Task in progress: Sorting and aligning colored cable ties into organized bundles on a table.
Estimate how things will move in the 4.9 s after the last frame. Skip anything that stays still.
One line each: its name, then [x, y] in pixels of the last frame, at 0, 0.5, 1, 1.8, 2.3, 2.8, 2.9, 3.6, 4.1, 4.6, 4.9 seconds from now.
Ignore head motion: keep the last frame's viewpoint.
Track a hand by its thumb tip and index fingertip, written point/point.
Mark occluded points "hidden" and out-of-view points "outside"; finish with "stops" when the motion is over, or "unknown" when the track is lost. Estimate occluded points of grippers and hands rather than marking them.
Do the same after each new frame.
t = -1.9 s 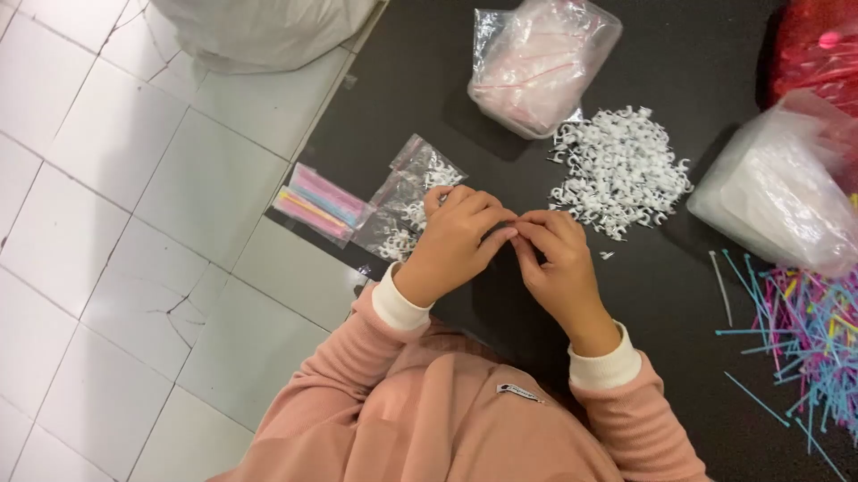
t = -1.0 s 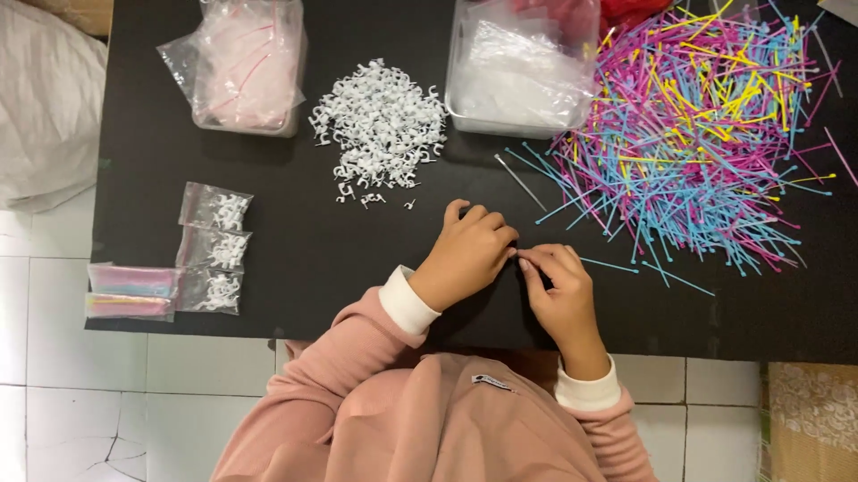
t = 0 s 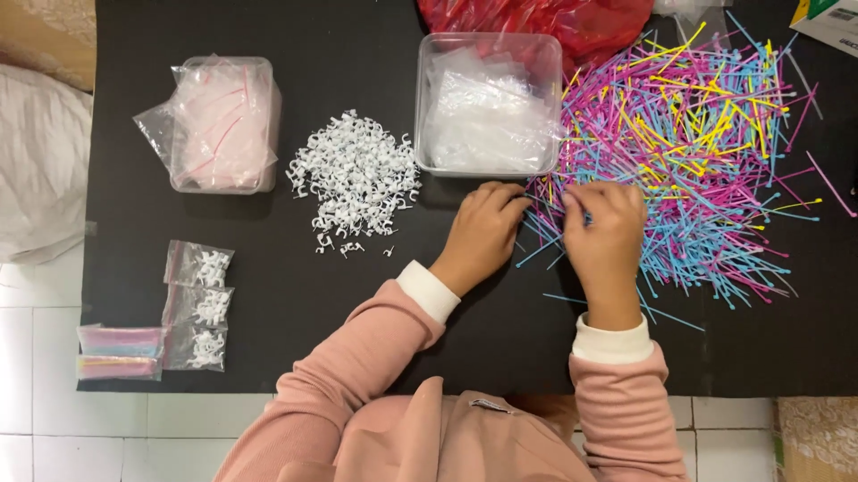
tangle of colored cable ties: [677, 161] [677, 161] [668, 166] [669, 160] [656, 160] [651, 163] stops
pink cable tie: hidden hidden hidden hidden hidden hidden hidden hidden hidden [706, 199] [663, 221]
left hand: [516, 214]/[530, 202] [626, 201]/[641, 183] [667, 147]/[648, 96] [686, 139]/[695, 125] [663, 168]/[674, 134] [630, 149]/[650, 82] [632, 163]/[649, 110] [624, 161]/[660, 172] [671, 153]/[669, 162] [700, 178]/[690, 185] [646, 213]/[639, 213]
right hand: [565, 196]/[568, 190] [706, 177]/[707, 167] [792, 204]/[783, 205] [719, 168]/[739, 151] [715, 186]/[715, 166] [658, 199]/[667, 170] [650, 200]/[659, 169] [723, 188]/[699, 181] [730, 190]/[707, 182] [724, 212]/[707, 209] [675, 231]/[677, 221]

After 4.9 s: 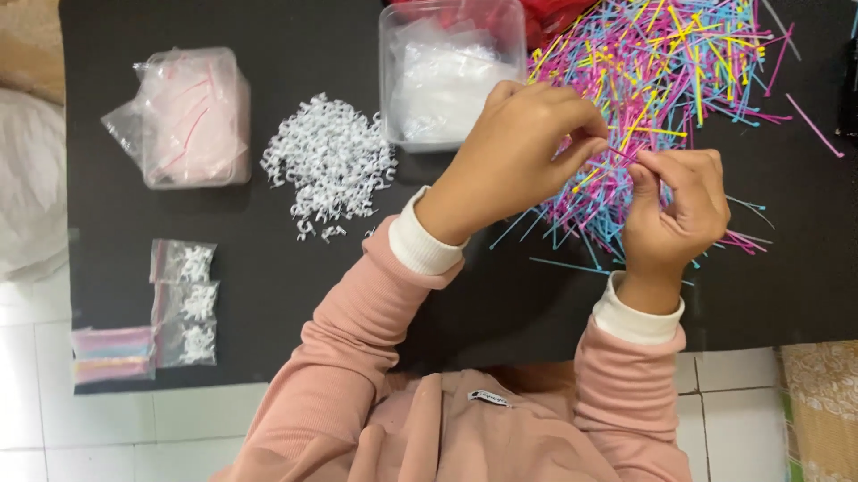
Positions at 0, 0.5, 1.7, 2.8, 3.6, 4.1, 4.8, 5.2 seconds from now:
pink cable tie: hidden hidden [502, 302] [502, 302] [457, 310] [458, 301] [470, 298] [494, 298]
pink cable tie: [621, 154] [509, 238] [528, 242] [540, 254] [482, 275] [481, 271] [473, 291] [494, 294]
left hand: [602, 146]/[595, 147] [464, 251]/[467, 238] [502, 253]/[502, 245] [512, 277]/[511, 274] [443, 314]/[441, 308] [446, 310]/[441, 295] [441, 312]/[444, 304] [484, 297]/[487, 288]
right hand: [634, 163]/[638, 155] [499, 253]/[500, 254] [525, 259]/[522, 261] [538, 242]/[535, 233] [472, 310]/[468, 309] [474, 302]/[479, 296] [476, 309]/[479, 311] [508, 294]/[509, 296]

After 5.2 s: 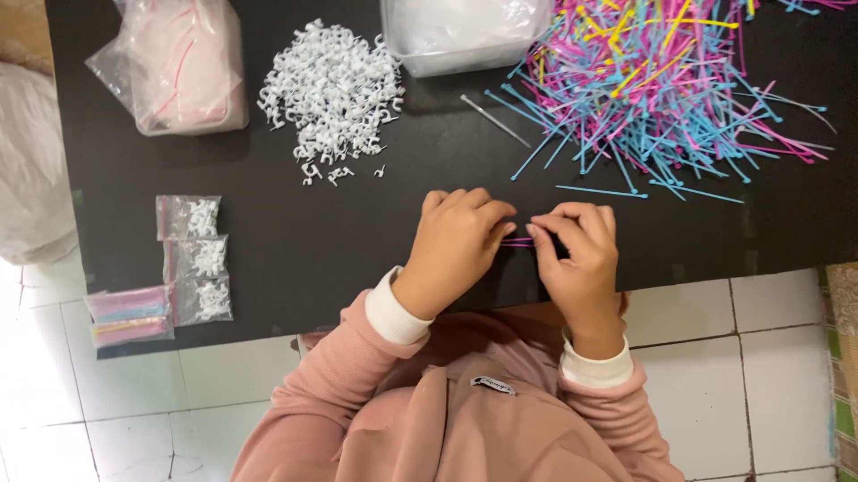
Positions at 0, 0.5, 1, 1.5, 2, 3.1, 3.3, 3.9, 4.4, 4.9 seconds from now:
pink cable tie: [516, 240] [516, 240] [516, 240] [516, 240] [516, 240] [516, 240] [498, 243] [507, 239] stops
pink cable tie: hidden hidden [621, 167] [633, 194] [555, 230] [484, 252] [484, 249] [508, 250] stops
left hand: [507, 226]/[509, 217] [597, 151]/[599, 147] [606, 163]/[615, 160] [631, 186]/[628, 185] [553, 239]/[555, 234] [453, 252]/[450, 248] [454, 254]/[450, 236] [494, 238]/[491, 219] [535, 146]/[534, 130] [581, 78]/[580, 73]
right hand: [533, 221]/[534, 222] [656, 163]/[661, 159] [638, 165]/[649, 162] [644, 187]/[646, 192] [548, 250]/[552, 232] [492, 248]/[495, 250] [490, 246]/[493, 239] [518, 229]/[518, 221] [606, 139]/[606, 136] [592, 91]/[595, 70]

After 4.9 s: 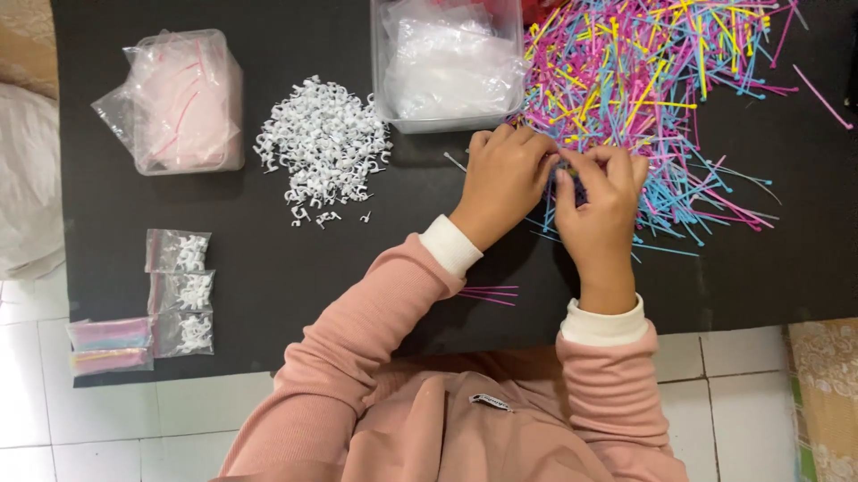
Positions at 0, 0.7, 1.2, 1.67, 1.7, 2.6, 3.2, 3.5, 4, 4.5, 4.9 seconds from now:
pink cable tie: [488, 293] [488, 293] [488, 293] [466, 296] [466, 295] [484, 295] stops
pink cable tie: [488, 288] [488, 288] [488, 288] [467, 291] [466, 292] [485, 288] stops
pink cable tie: [488, 300] [488, 300] [488, 300] [466, 299] [465, 299] [484, 300] stops
pink cable tie: hidden [544, 193] [488, 244] [465, 290] [465, 289] [484, 293] stops
pink cable tie: hidden hidden hidden hidden hidden hidden hidden hidden hidden [574, 134] [538, 185]
left hand: [553, 156]/[552, 152] [528, 203]/[533, 201] [464, 252]/[463, 250] [439, 292]/[439, 292] [439, 293]/[438, 293] [482, 242]/[478, 231] [557, 131]/[566, 111] [547, 134]/[551, 129] [535, 138]/[552, 120] [565, 133]/[572, 122] [523, 189]/[520, 185]
right hand: [562, 170]/[563, 154] [545, 192]/[551, 191] [492, 249]/[495, 249] [468, 288]/[468, 291] [467, 289]/[468, 292] [518, 239]/[507, 239] [569, 138]/[570, 128] [560, 144]/[561, 132] [547, 146]/[549, 153] [584, 142]/[574, 147] [549, 196]/[554, 186]

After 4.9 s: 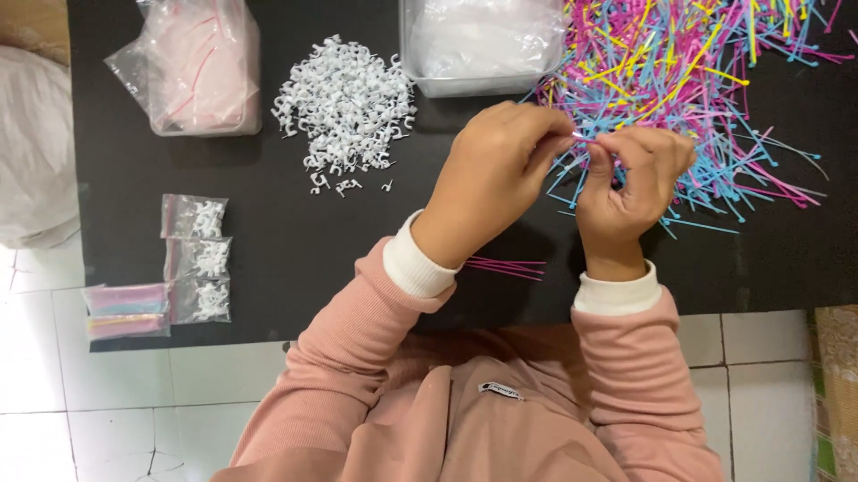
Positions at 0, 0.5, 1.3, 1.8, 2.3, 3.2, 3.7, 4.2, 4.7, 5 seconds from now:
pink cable tie: [507, 268] [507, 268] [484, 263] [480, 262] [480, 263] [467, 273] [477, 272] [501, 270] stops
pink cable tie: [507, 261] [507, 261] [484, 258] [481, 258] [480, 259] [467, 271] [476, 270] [501, 267] stops
pink cable tie: [507, 273] [507, 273] [481, 268] [481, 267] [480, 268] [467, 275] [477, 273] [501, 273] stops
pink cable tie: [507, 266] [507, 266] [483, 262] [480, 261] [479, 262] [467, 272] [477, 271] [501, 269] stops
pink cable tie: [585, 138] [503, 218] [486, 251] [485, 252] [484, 253] [473, 266] [480, 267] [497, 271] stops
blue cable tie: [544, 179] [544, 179] [544, 179] [544, 179] [544, 179] [544, 179] [544, 179] [544, 179] [531, 189] [534, 202]
left hand: [568, 141]/[565, 138] [470, 234]/[479, 220] [457, 268]/[457, 258] [449, 272]/[450, 259] [448, 273]/[450, 260] [453, 283]/[457, 265] [468, 276]/[469, 264] [520, 205]/[516, 189] [494, 191]/[492, 186] [517, 198]/[514, 199]
right hand: [597, 149]/[601, 141] [513, 223]/[515, 224] [487, 270]/[493, 257] [493, 259]/[495, 259] [493, 263]/[494, 262] [477, 276]/[480, 275] [491, 270]/[491, 271] [548, 196]/[549, 198] [558, 190]/[557, 183] [546, 195]/[547, 190]

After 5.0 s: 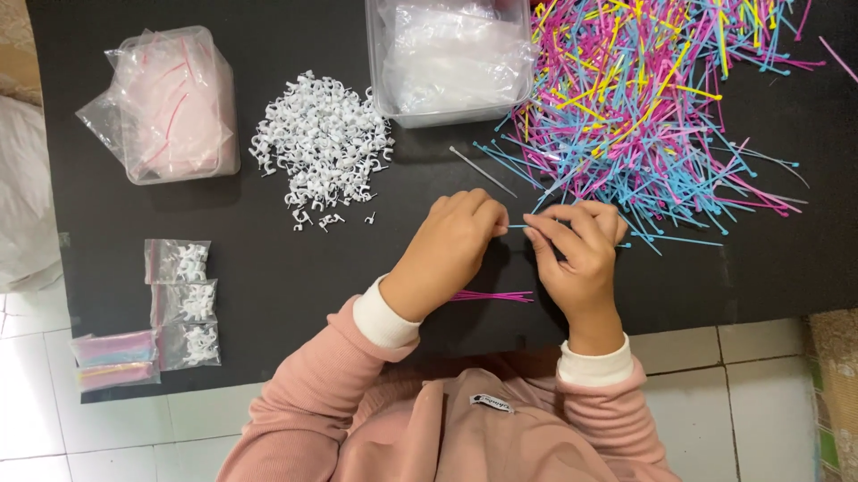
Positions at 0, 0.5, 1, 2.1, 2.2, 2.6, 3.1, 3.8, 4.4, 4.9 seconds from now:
blue cable tie: [517, 226] [495, 256] [473, 278] hidden hidden [493, 277] stops
blue cable tie: [567, 234] [567, 234] [567, 234] [567, 234] [567, 234] [560, 221] [550, 222] [528, 217] [484, 273] [462, 278]
left hand: [499, 227]/[496, 229] [450, 261]/[458, 252] [438, 280]/[446, 274] [539, 242]/[532, 232] [553, 230]/[543, 219] [541, 216]/[538, 211] [516, 216]/[517, 212] [481, 215]/[478, 213] [464, 272]/[468, 268] [430, 288]/[435, 279]
right hand: [527, 223]/[527, 219] [496, 260]/[498, 261] [477, 285]/[480, 283] [581, 217]/[579, 217] [576, 217]/[576, 217] [571, 221]/[570, 217] [567, 222]/[568, 218] [566, 223]/[569, 220] [503, 271]/[500, 274] [484, 276]/[482, 274]

